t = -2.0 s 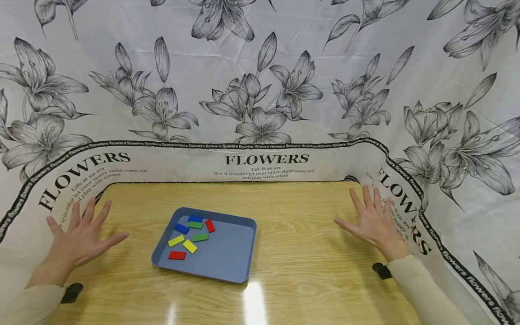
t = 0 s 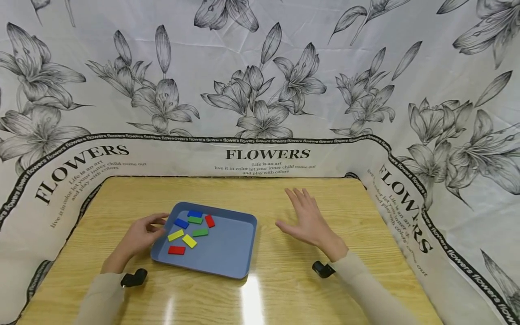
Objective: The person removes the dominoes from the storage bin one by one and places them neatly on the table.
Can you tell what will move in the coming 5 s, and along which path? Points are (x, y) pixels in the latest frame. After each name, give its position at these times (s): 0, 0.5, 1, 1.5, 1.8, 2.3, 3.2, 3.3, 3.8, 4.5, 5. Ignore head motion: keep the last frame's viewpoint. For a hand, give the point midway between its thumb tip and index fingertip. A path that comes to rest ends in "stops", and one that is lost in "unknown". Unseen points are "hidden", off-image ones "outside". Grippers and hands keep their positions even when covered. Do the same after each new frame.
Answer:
green domino: (200, 232) (200, 232) (200, 232) (200, 232) (200, 232) (200, 232) (202, 235) (202, 235) (201, 235) (202, 231) (214, 218)
right hand: (289, 204) (259, 207) (237, 203) (217, 210) (210, 215) (211, 225) (212, 234) (212, 235) (212, 235) (213, 229) (225, 218)

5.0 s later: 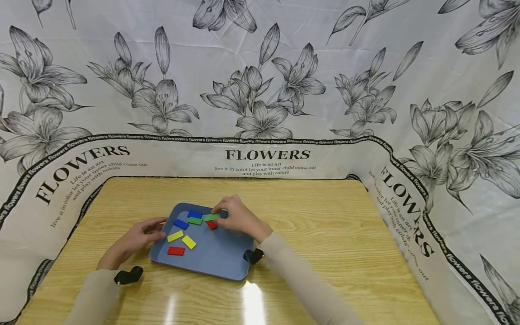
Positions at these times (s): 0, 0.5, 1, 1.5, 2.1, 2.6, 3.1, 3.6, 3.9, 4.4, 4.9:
green domino: (211, 217) (241, 207) (271, 207) (283, 213) stops
right hand: (223, 217) (250, 207) (280, 208) (292, 213) (295, 216) (295, 215) (296, 215) (295, 214) (288, 201) (246, 190) (210, 209)

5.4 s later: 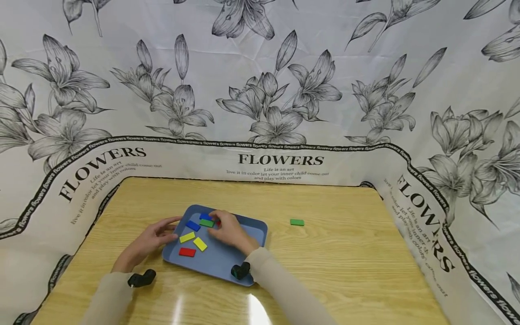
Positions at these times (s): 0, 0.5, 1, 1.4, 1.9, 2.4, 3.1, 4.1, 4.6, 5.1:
green domino: (206, 223) (206, 222) (206, 223) (207, 226) (207, 227) (209, 227) (226, 215) (292, 220) (299, 229) (298, 233)
right hand: (216, 221) (219, 222) (220, 221) (218, 226) (216, 228) (218, 227) (235, 216) (299, 220) (307, 229) (307, 233)

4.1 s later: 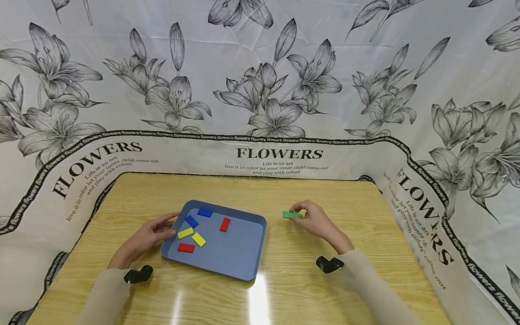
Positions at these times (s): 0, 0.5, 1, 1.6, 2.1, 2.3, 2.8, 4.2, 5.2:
green domino: (291, 215) (298, 224) stops
right hand: (298, 215) (307, 224) (306, 228) (306, 226) (306, 226) (307, 227) (307, 226) (298, 209) (231, 207)

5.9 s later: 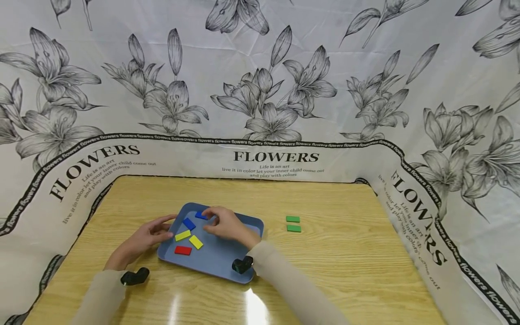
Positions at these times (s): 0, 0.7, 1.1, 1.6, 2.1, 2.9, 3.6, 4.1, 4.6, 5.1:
yellow domino: (196, 242) (195, 242) (195, 242) (199, 239) (199, 239) (204, 223) (238, 219) (271, 223) (291, 233) (295, 236)
right hand: (212, 221) (205, 238) (205, 243) (209, 239) (208, 240) (215, 224) (247, 220) (278, 224) (299, 234) (303, 236)

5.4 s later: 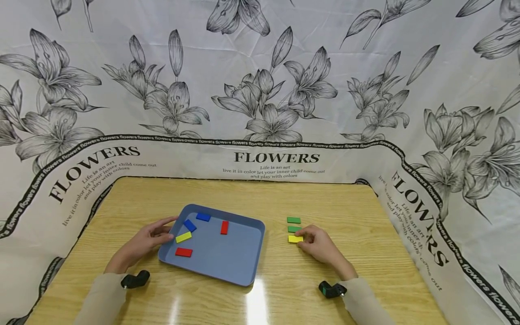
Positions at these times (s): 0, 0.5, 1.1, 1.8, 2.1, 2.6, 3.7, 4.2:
right hand: (304, 239) (304, 239) (305, 239) (305, 238) (303, 233) (271, 216) (203, 234) (199, 244)

